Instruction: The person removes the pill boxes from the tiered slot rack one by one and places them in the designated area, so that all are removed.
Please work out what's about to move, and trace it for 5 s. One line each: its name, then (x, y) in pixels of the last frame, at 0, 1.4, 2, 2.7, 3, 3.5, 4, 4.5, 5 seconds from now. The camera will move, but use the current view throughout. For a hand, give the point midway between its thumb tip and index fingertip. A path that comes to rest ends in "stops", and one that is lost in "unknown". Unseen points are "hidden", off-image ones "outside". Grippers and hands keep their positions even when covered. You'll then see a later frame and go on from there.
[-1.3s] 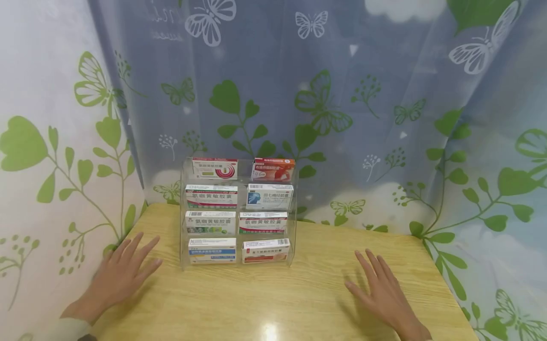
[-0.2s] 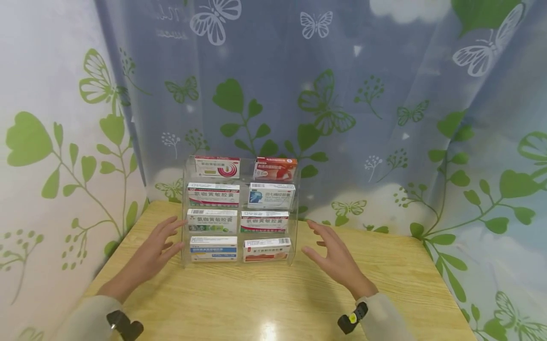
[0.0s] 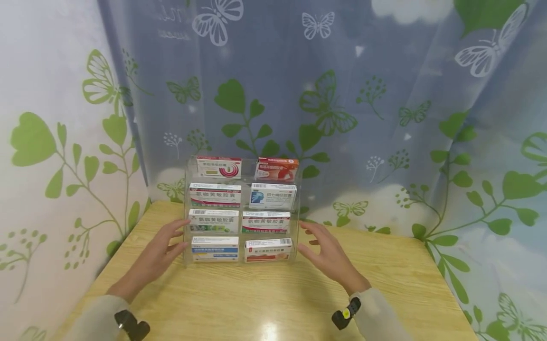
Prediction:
white and red pill box: (268, 251) (266, 251) (266, 247) (316, 222) (329, 233) (326, 253) (320, 251) (322, 251) (325, 251)
right hand: (297, 230) (273, 239) (275, 237) (326, 213) (338, 221) (332, 238) (327, 245) (328, 250) (323, 237)

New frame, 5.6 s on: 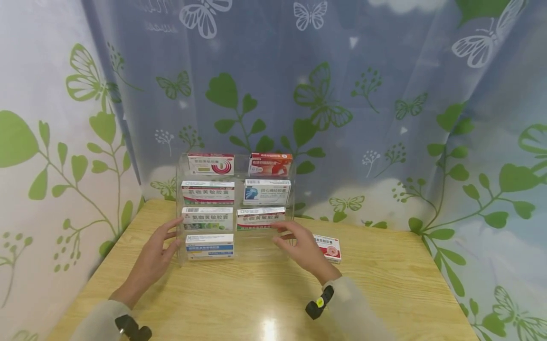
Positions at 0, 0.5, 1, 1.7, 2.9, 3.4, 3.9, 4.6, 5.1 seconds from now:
white pill box with blue and yellow stripes: (209, 247) (209, 247) (208, 248) (216, 242) (344, 214) (366, 232) (365, 250) (360, 252) (359, 254)
right hand: (272, 229) (243, 234) (231, 238) (238, 228) (363, 204) (383, 220) (379, 234) (367, 246) (368, 243)

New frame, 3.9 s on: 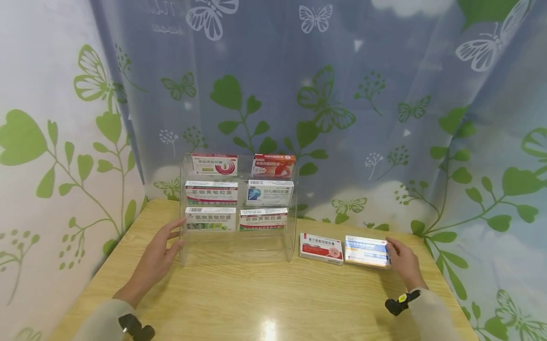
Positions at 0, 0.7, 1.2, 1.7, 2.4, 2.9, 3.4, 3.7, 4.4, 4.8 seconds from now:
white pill box with magenta and green bands: (263, 220) (263, 220) (263, 220) (263, 220) (263, 220) (263, 222) (261, 220) (273, 204) (324, 239) (329, 280)
right hand: (381, 236) (369, 248) (370, 245) (342, 217) (288, 206) (276, 213) (275, 210) (290, 196) (338, 227) (339, 262)

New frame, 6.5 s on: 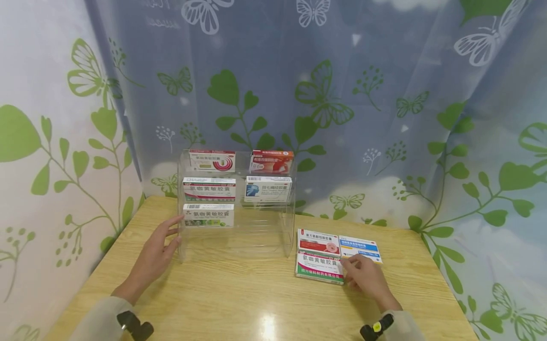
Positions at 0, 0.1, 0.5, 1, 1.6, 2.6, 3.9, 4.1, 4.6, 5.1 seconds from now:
white pill box with green pictures: (209, 216) (209, 216) (209, 216) (209, 216) (209, 216) (215, 208) (368, 256) (375, 271) (368, 277) (367, 275)
right hand: (339, 257) (341, 253) (326, 231) (280, 213) (236, 203) (234, 200) (377, 240) (383, 253) (380, 261) (376, 267)

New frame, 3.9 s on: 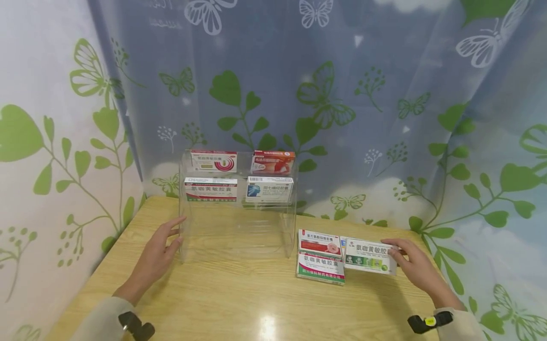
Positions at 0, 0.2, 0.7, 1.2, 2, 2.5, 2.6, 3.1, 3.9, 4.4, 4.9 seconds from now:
white pill box with green pictures: (370, 257) (377, 272) (370, 278) (370, 276) (366, 280) stops
white pill box with blue head graphic: (269, 189) (269, 189) (269, 189) (269, 189) (269, 189) (269, 189) (269, 189) (269, 189) (268, 190) (267, 192) (284, 175)
right hand: (378, 241) (384, 253) (381, 261) (377, 267) (381, 249) (355, 212) (345, 205) (302, 183) (272, 184) (279, 181) (300, 170)

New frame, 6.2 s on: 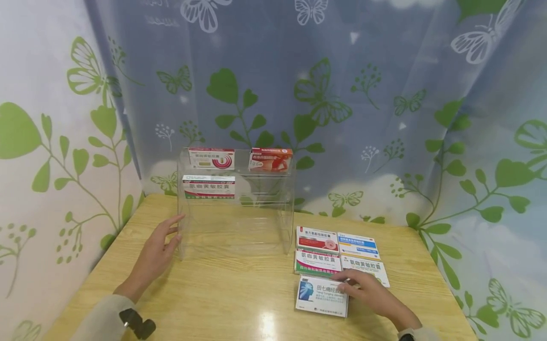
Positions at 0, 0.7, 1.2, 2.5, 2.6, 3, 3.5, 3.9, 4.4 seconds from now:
white pill box with blue head graphic: (322, 296) (321, 293) (323, 292) (310, 288) stops
white pill box with magenta and green bands: (209, 188) (209, 188) (209, 188) (209, 188) (209, 188) (209, 188) (209, 188) (208, 187) (220, 178)
right hand: (331, 276) (333, 288) (336, 287) (312, 209) (303, 202) (272, 180) (231, 177) (226, 183) (240, 172)

